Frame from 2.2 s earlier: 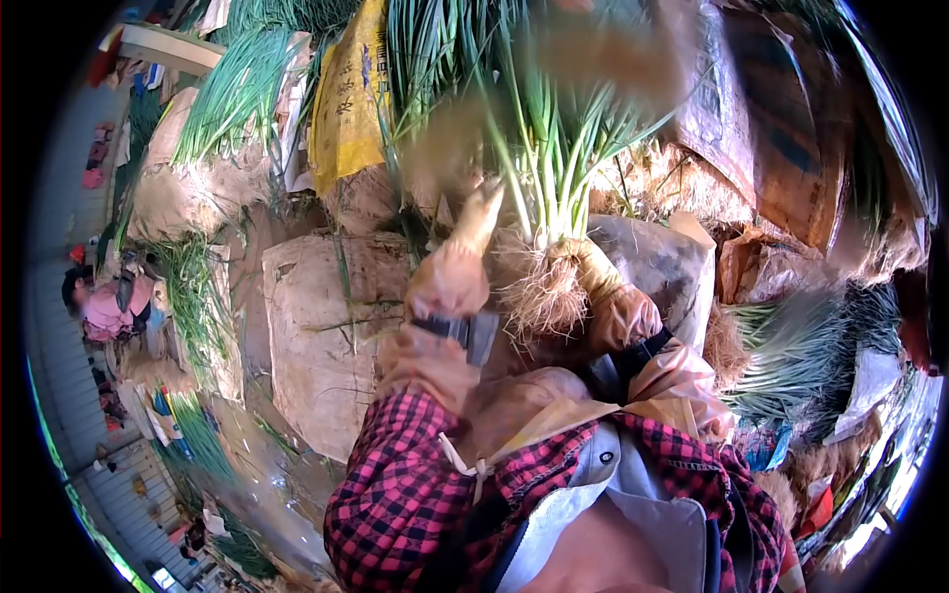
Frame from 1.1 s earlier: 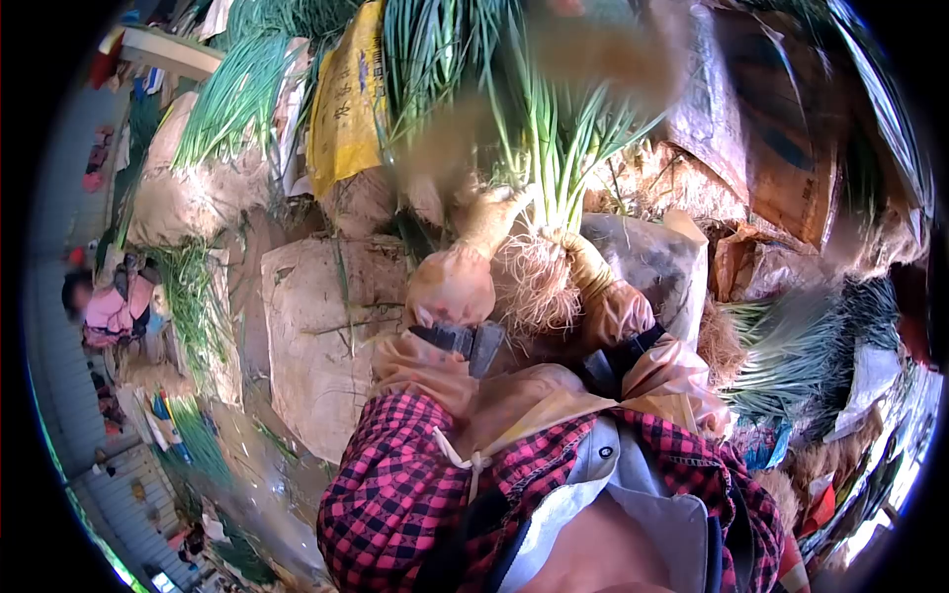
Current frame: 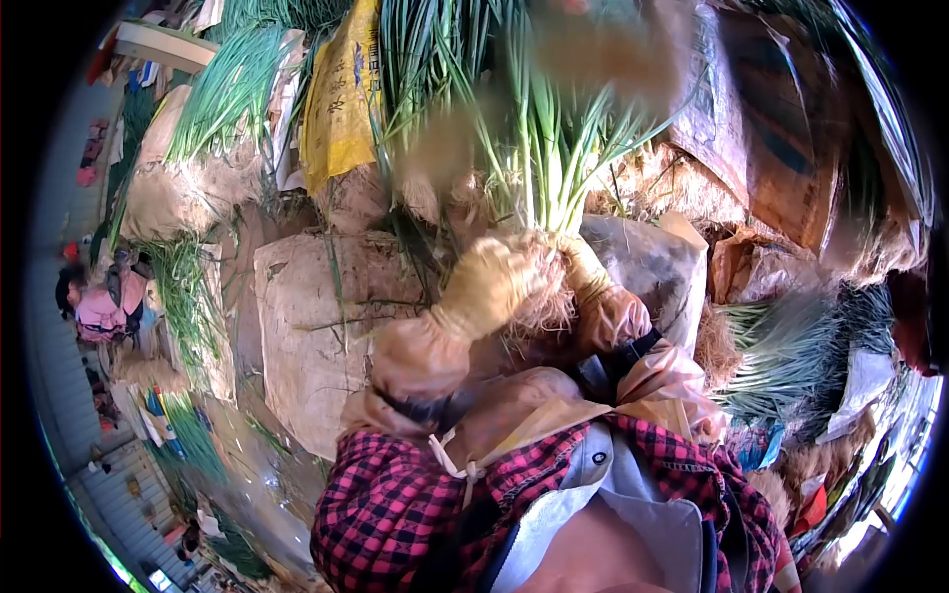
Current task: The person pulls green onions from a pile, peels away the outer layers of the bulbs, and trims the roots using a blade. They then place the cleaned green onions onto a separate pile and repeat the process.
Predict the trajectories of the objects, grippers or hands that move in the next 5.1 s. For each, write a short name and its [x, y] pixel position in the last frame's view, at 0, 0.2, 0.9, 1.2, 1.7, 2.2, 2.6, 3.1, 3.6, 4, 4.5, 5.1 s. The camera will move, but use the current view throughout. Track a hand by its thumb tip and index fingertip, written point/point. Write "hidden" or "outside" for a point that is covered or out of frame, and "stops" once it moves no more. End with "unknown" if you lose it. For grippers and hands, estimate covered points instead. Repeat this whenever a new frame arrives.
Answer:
bunch of green onions: [552, 181] [549, 179] [552, 183] [558, 180] [552, 176] [550, 178] [566, 158] [578, 155] [573, 165] [571, 170] [631, 191] [801, 374]
left hand: [535, 277]/[534, 268] [475, 239]/[460, 215] [474, 242]/[480, 225] [529, 212]/[512, 210] [541, 214]/[513, 207] [534, 251]/[526, 253] [556, 242]/[557, 246] [508, 193]/[513, 208] [488, 204]/[486, 220] [517, 211]/[500, 212] [581, 189]/[586, 182] [875, 159]/[869, 128]
right hand: [546, 231]/[532, 225] [546, 234]/[531, 227] [548, 233]/[531, 225] [542, 236]/[535, 221] [532, 240]/[528, 229] [536, 254]/[528, 239] [542, 242]/[529, 237] [535, 245]/[523, 245] [547, 242]/[537, 239] [553, 237]/[536, 231] [622, 296]/[618, 281] [767, 377]/[771, 374]

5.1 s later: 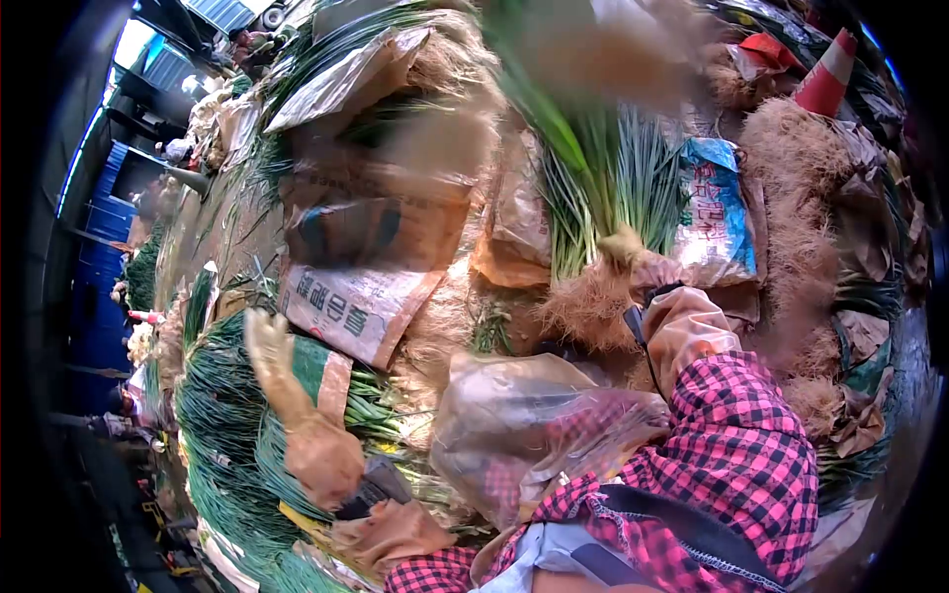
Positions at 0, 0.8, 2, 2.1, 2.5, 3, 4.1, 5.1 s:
bunch of green onions: [593, 185] [568, 242] hidden hidden hidden hidden hidden hidden
left hand: [275, 334]/[265, 317] [418, 495]/[410, 503] [401, 508]/[403, 505] [397, 513]/[402, 509] [438, 538]/[443, 532] [441, 508]/[441, 507] [406, 504]/[416, 493] [404, 504]/[404, 501]
right hand: [599, 239]/[599, 229] [585, 248]/[592, 210] [435, 514]/[430, 514] [437, 509]/[431, 509] [431, 496]/[423, 496] [435, 493]/[426, 492] [437, 499]/[433, 504] [451, 507]/[448, 506]

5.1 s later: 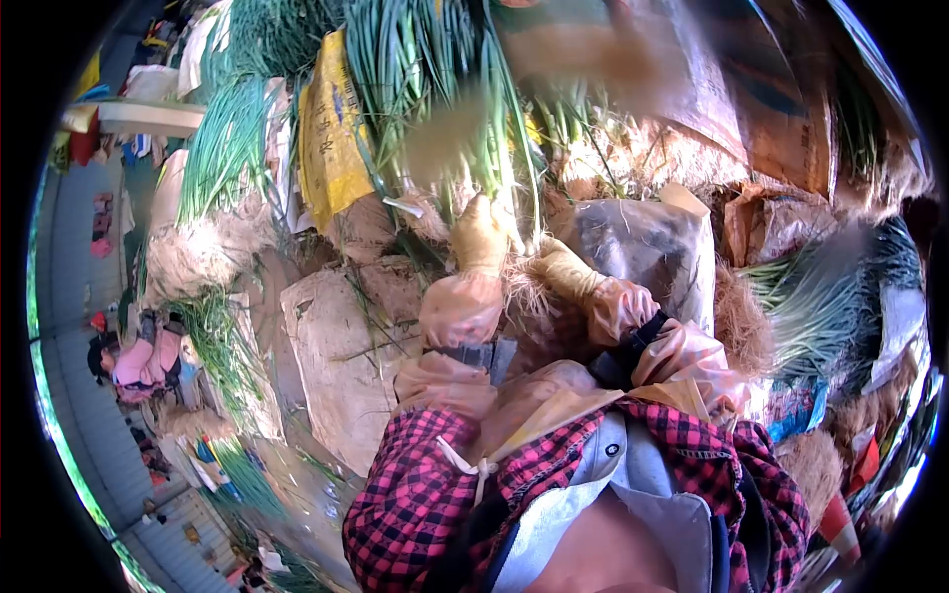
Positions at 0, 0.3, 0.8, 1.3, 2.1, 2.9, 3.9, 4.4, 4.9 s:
bunch of green onions: [512, 181] [518, 174] [512, 178] [507, 177] [515, 176] [530, 163] [544, 167] [539, 160] [521, 171]
left hand: [495, 195]/[497, 191] [487, 271]/[496, 271] [534, 264]/[519, 264] [516, 238]/[512, 241] [515, 238]/[516, 237] [519, 229]/[500, 202] [498, 218]/[508, 224] [502, 212]/[484, 212] [493, 174]/[484, 180]
right hand: [516, 257]/[513, 250] [520, 239]/[518, 230] [521, 237]/[518, 220] [516, 255]/[525, 221] [538, 240]/[523, 223] [531, 230]/[526, 224] [548, 217]/[536, 216] [531, 220]/[525, 216] [517, 245]/[519, 235]

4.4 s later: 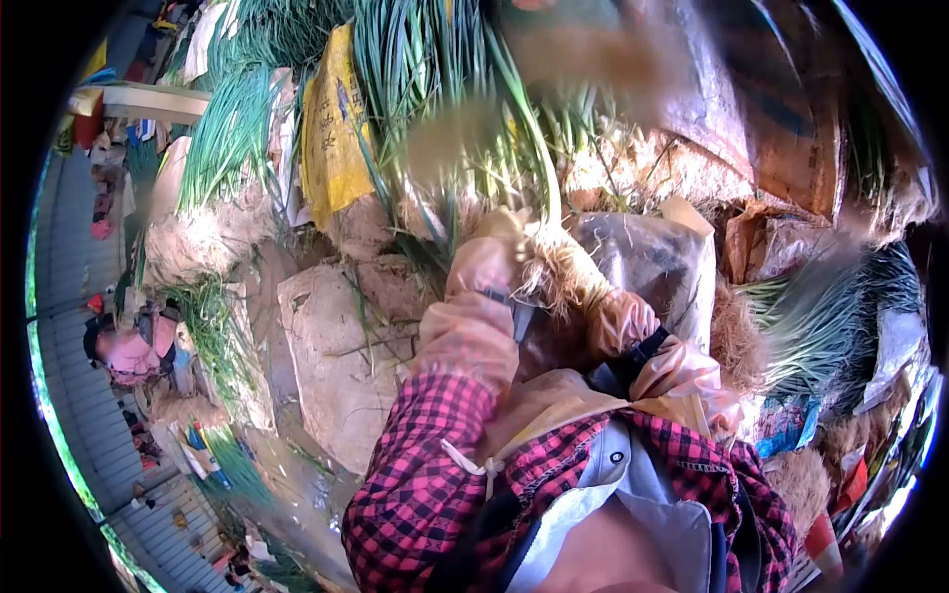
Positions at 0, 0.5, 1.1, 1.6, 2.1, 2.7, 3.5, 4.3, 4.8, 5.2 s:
bunch of green onions: [543, 170] [523, 181] [531, 183] [542, 186] [550, 166] [532, 182] [541, 182] [542, 179] [566, 174] [550, 178]
left hand: [503, 219]/[485, 218] [495, 182]/[486, 186] [494, 220]/[503, 223] [492, 221]/[491, 216] [500, 189]/[499, 187] [484, 191]/[476, 189] [408, 304]/[416, 302] [506, 250]/[511, 252] [427, 201]/[438, 193] [458, 229]/[430, 215]
right hand: [532, 232]/[525, 227] [516, 256]/[518, 245] [528, 238]/[521, 232] [540, 236]/[528, 231] [538, 234]/[533, 231] [524, 246]/[516, 240] [522, 236]/[527, 229] [539, 234]/[530, 229] [555, 229]/[542, 225] [543, 228]/[529, 224]

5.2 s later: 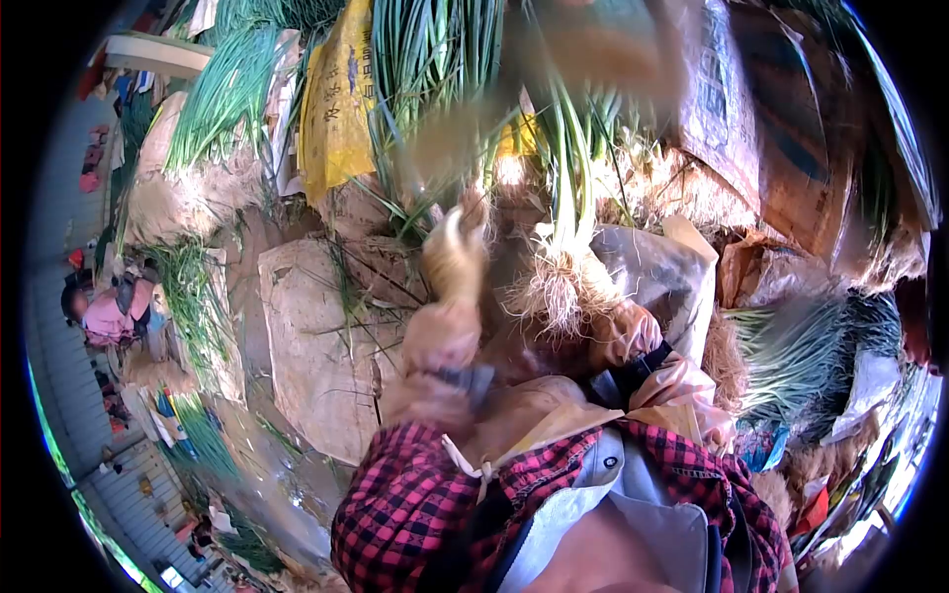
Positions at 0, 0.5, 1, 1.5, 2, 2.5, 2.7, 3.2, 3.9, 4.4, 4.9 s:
bunch of green onions: [571, 185] [556, 179] [555, 183] [556, 194] [549, 188] [565, 177] [547, 174] [547, 156] [551, 174] [564, 189] [553, 183]
left hand: [465, 223]/[437, 205] [518, 217]/[516, 216] [473, 235]/[485, 231] [512, 271]/[527, 269] [488, 219]/[450, 189] [524, 203]/[509, 191] [524, 213]/[508, 201] [521, 180]/[506, 171] [502, 228]/[506, 224] [425, 260]/[401, 254] [515, 211]/[517, 207]
right hand: [557, 236]/[543, 229] [547, 241]/[537, 240] [543, 244]/[536, 247] [549, 241]/[543, 237] [540, 247]/[532, 242] [554, 245]/[544, 241] [546, 247]/[536, 244] [550, 244]/[539, 243] [549, 240]/[539, 238] [525, 256]/[517, 259] [536, 245]/[531, 239]

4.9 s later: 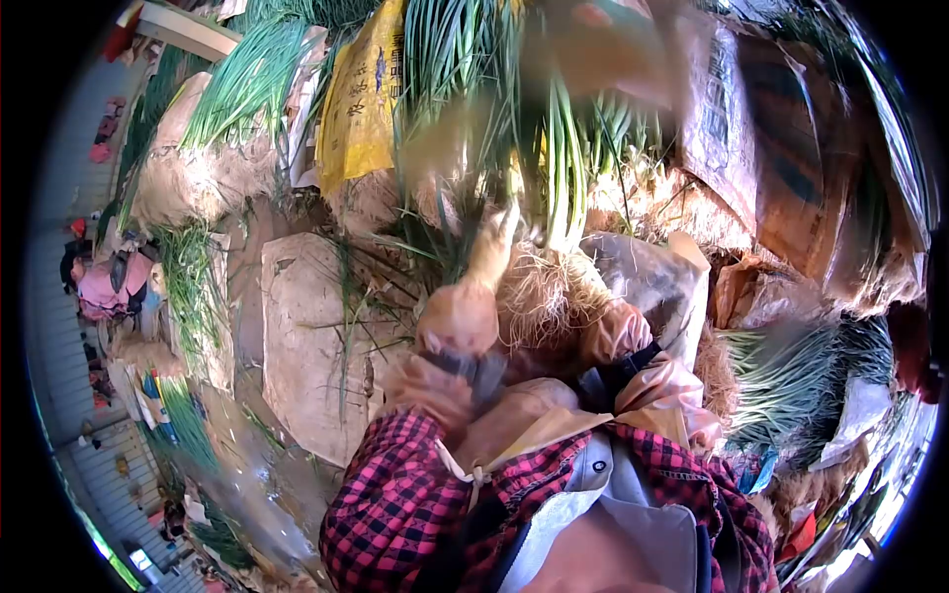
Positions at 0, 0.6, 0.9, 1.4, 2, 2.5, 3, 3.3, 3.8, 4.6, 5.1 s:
left hand: [524, 211]/[525, 210] [541, 200]/[532, 197] [489, 239]/[484, 228] [540, 202]/[515, 205] [486, 228]/[499, 250] [505, 226]/[510, 235] [453, 179]/[439, 184] [534, 170]/[533, 176] [467, 318]/[445, 299] [536, 224]/[529, 212] [520, 243]/[513, 241]

